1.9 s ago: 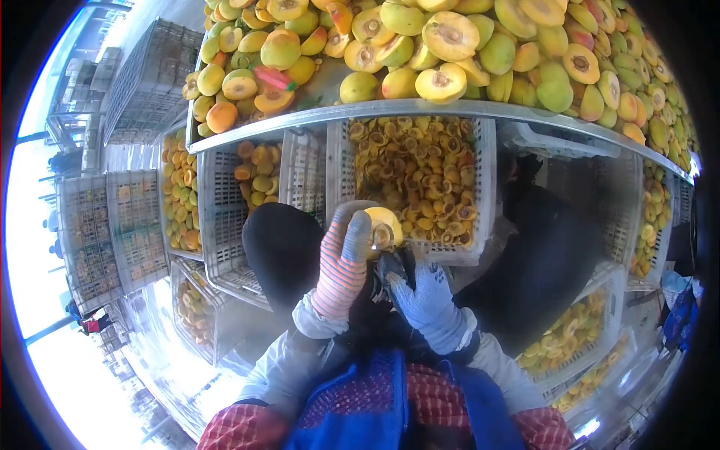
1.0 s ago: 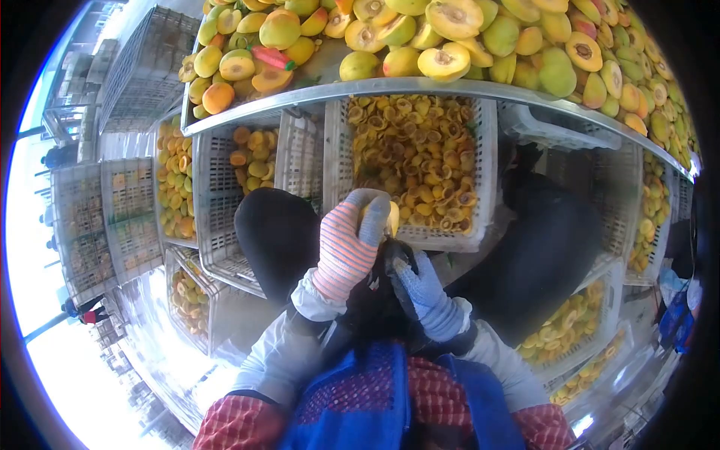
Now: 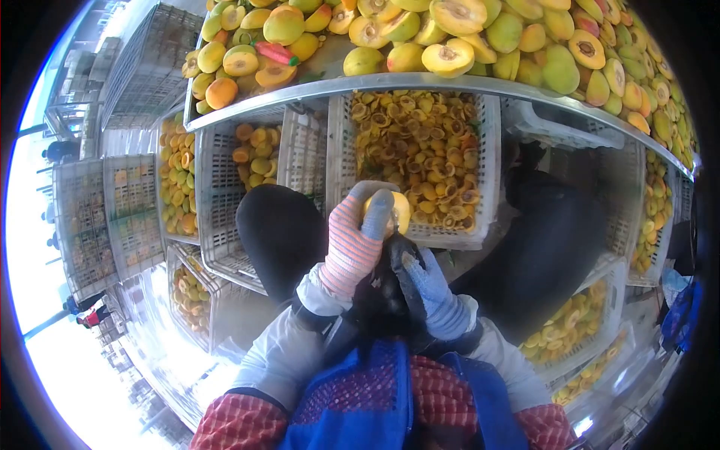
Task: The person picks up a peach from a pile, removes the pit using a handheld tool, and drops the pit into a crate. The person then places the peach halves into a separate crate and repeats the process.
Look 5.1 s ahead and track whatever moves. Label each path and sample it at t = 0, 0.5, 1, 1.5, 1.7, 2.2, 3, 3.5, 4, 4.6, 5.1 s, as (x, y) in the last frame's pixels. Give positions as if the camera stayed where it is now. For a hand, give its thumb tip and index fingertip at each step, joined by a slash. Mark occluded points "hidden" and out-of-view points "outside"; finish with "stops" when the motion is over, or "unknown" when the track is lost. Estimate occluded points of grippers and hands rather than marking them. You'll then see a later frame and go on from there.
metal pitting tool: (395, 238) (390, 253) (402, 284) (400, 218) (411, 205) (386, 186) (391, 234) (392, 242) (401, 234) (412, 192) (389, 203)
yellow peach half: (393, 213) (394, 222) (371, 222) hidden hidden hidden hidden hidden hidden hidden hidden
orange peach half: (274, 75) (274, 75) (274, 75) (274, 75) (273, 65) (367, 149) (393, 208) (396, 218) (363, 221) hidden hidden
yellow-green peach half: (283, 25) (283, 25) (283, 25) (283, 25) (283, 25) (283, 25) (283, 25) (283, 25) (283, 25) (329, 43) (388, 178)
left hand: (387, 194)/(394, 192) (382, 203)/(396, 201) (349, 199)/(371, 203) (224, 146)/(213, 145) (288, 67)/(262, 80) (373, 138)/(367, 125) (383, 186)/(390, 192) (390, 198)/(388, 198) (334, 206)/(358, 205) (343, 44)/(315, 25) (376, 151)/(390, 155)
right hand: (395, 253)/(390, 248) (406, 243)/(384, 279) (414, 249)/(403, 309) (413, 217)/(397, 252) (424, 208)/(400, 237) (390, 217)/(383, 198) (386, 259)/(389, 237) (397, 255)/(387, 263) (413, 231)/(393, 273) (421, 198)/(395, 223) (392, 239)/(394, 209)

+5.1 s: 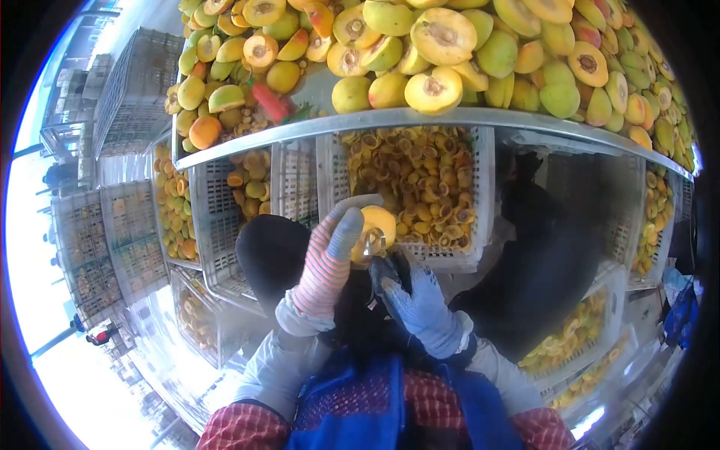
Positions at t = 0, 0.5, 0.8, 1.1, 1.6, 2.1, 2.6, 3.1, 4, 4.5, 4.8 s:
metal pitting tool: (377, 247) (377, 272) (380, 274) (379, 275) (376, 276) (370, 277) (375, 270) (411, 248) (365, 292) (375, 285) (381, 286)
yellow-green peach half: (372, 232) (372, 260) (376, 263) (376, 261) (372, 263) (366, 271) (366, 267) (364, 266) (362, 282) (364, 273) (371, 269)
left hand: (357, 211)/(375, 205) (357, 249)/(369, 236) (365, 248)/(377, 241) (355, 255)/(367, 239) (361, 253)/(369, 244) (356, 254)/(372, 247) (354, 254)/(367, 241) (347, 261)/(364, 236) (357, 260)/(368, 261) (359, 265)/(368, 253) (375, 266)/(373, 249)
right hand: (381, 284)/(383, 252) (370, 302)/(386, 275) (372, 305)/(382, 283) (373, 304)/(382, 278) (370, 302)/(381, 274) (372, 301)/(377, 277) (371, 302)/(375, 280) (377, 274)/(385, 268) (363, 317)/(370, 289) (375, 309)/(371, 297) (387, 304)/(371, 315)

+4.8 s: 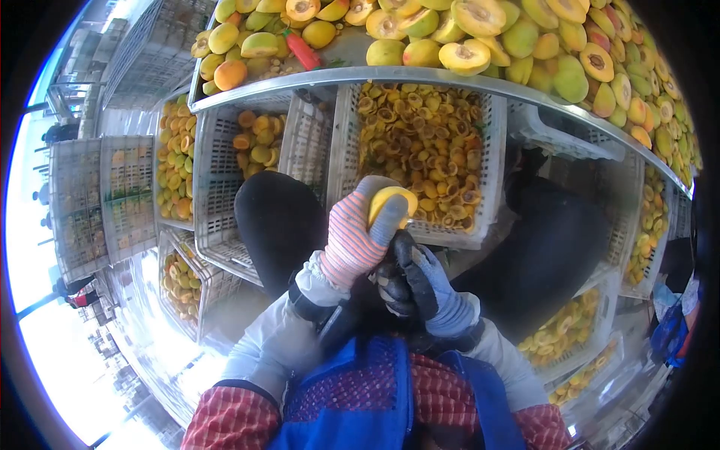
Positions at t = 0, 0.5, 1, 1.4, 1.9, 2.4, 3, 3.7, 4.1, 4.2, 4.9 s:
metal pitting tool: (399, 231) (395, 231) (392, 233) (394, 232) (393, 232) (391, 236) (391, 247) (413, 216) (412, 197) (424, 191) (455, 167)
yellow-green peach half: (394, 207) (387, 208) (383, 214) (385, 210) (387, 211) (387, 216) (394, 226) (219, 219) hidden hidden hidden
green-skinned peach half: (386, 54) (386, 54) (386, 54) (386, 54) (386, 54) (386, 54) (386, 54) (386, 54) (386, 54) (386, 54) (421, 155)
left hand: (401, 199)/(396, 190) (397, 201)/(389, 192) (393, 210)/(389, 194) (401, 207)/(399, 193) (395, 202)/(398, 194) (397, 209)/(404, 202) (390, 207)/(412, 210) (212, 211)/(213, 203) (306, 68)/(292, 60) (378, 53)/(355, 39) (424, 183)/(418, 123)
right hand: (405, 250)/(385, 262) (395, 248)/(384, 266) (395, 242)/(381, 269) (405, 244)/(385, 269) (399, 237)/(382, 271) (396, 236)/(386, 269) (397, 242)/(392, 280) (420, 218)/(399, 242) (415, 200)/(398, 227) (425, 195)/(408, 217) (437, 201)/(430, 190)

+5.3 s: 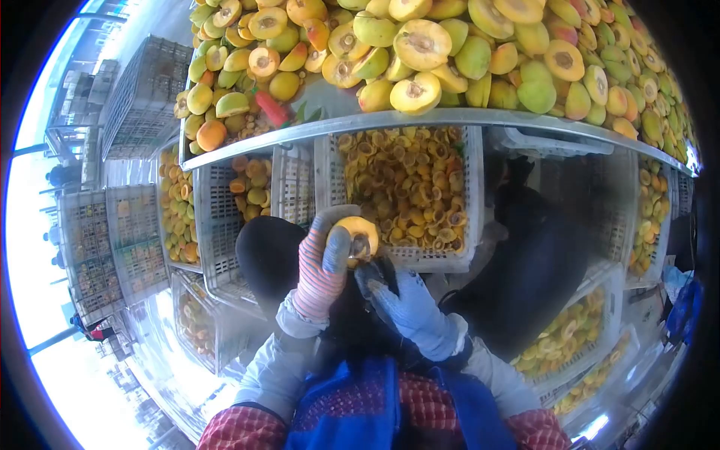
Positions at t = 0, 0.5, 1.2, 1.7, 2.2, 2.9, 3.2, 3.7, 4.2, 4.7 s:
metal pitting tool: (362, 254) (371, 264) (363, 282) (382, 257) (380, 241) (397, 225) (378, 232) (383, 243) (384, 250) (379, 272)
green-skinned peach half: (354, 241) (368, 252) (368, 264) (322, 267) hidden hidden hidden hidden hidden hidden
yellow peach half: (341, 71) (341, 71) (341, 71) (341, 71) (341, 71) (322, 73) (362, 213) (374, 228) (376, 236) (385, 251)
left hand: (341, 228)/(351, 211) (351, 238)/(364, 227) (360, 241)/(377, 247) (290, 243)/(327, 242) (289, 120)/(277, 110) (336, 72)/(317, 74) (356, 201)/(358, 186) (352, 222)/(365, 203) (353, 229)/(369, 212) (380, 235)/(388, 233)
right hand: (362, 285)/(368, 256) (363, 297)/(371, 270) (377, 281)/(364, 316) (396, 258)/(378, 285) (386, 248)/(370, 272) (402, 235)/(385, 254) (386, 263)/(381, 235) (375, 277)/(387, 252) (378, 285)/(391, 254) (387, 294)/(370, 296)

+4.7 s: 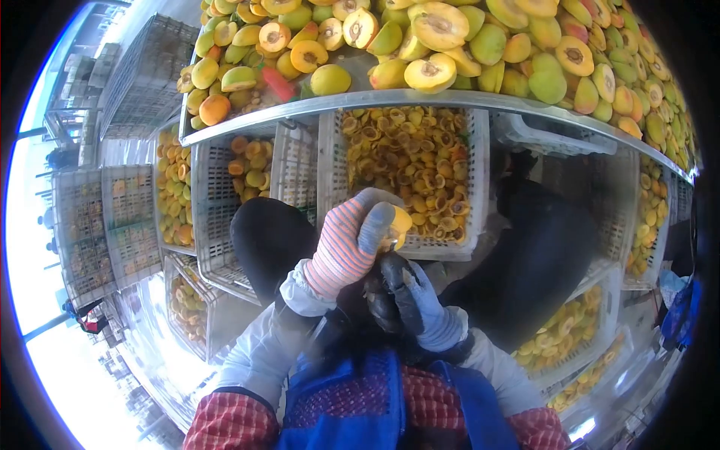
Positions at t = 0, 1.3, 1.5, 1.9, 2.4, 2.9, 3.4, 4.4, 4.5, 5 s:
metal pitting tool: (387, 250) (403, 208) (420, 195) (387, 220) (409, 234) (382, 241) (384, 246) (382, 265) (382, 272) (403, 276)
green-skinned peach half: (331, 80) (341, 71) (364, 113) (373, 204) (366, 224) (373, 224) (378, 230) (378, 235) (380, 240) (357, 229)
left hand: (393, 207)/(398, 209) (343, 79)/(322, 68) (366, 127)/(362, 80) (359, 185)/(368, 174) (344, 206)/(362, 195) (350, 218)/(361, 199) (359, 219)/(369, 204) (388, 229)/(388, 214) (387, 231)/(394, 221) (341, 206)/(360, 212)
right hand: (395, 273)/(376, 276) (407, 220)/(389, 241) (423, 222)/(402, 216) (381, 249)/(386, 228) (383, 263)/(390, 240) (374, 274)/(387, 246) (377, 280)/(385, 248) (393, 268)/(371, 299) (397, 267)/(379, 305) (419, 251)/(402, 288)

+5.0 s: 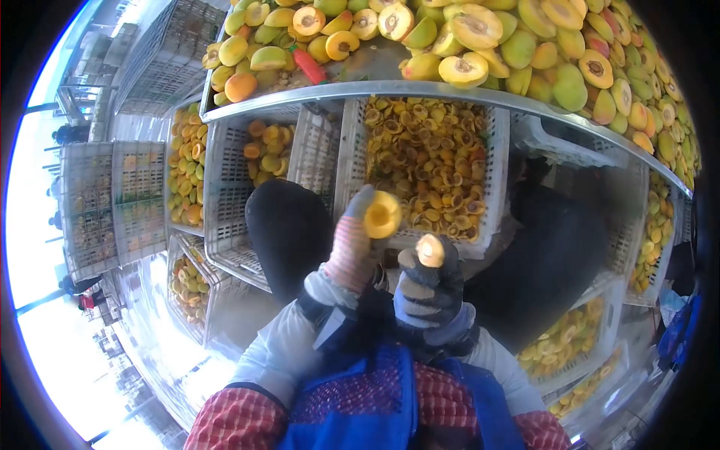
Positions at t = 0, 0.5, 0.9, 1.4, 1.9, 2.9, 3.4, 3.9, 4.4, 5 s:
metal pitting tool: (429, 261) (410, 213) (447, 183) (409, 217) (414, 241) (434, 191) (364, 245) (368, 252) (371, 246) (388, 250)
orange peach half: (342, 45) (342, 45) (396, 125) (411, 197) (408, 213) (363, 230) (344, 226) (358, 222) (361, 222) (362, 216)
left hand: (368, 189)/(386, 198) (319, 62)/(299, 56) (410, 121)/(398, 90) (402, 173)/(413, 173) (396, 189)/(416, 202) (342, 202)/(365, 202) (336, 196)/(356, 200) (354, 189)/(371, 198) (372, 201)/(377, 199) (353, 179)/(378, 192)
right hand: (445, 238)/(428, 273) (418, 219)/(401, 243) (453, 217)/(432, 197) (399, 248)/(407, 222) (434, 239)/(411, 287) (409, 215)/(418, 205) (367, 277)/(367, 248) (373, 277)/(377, 245) (375, 272)/(380, 242) (386, 280)/(382, 246)

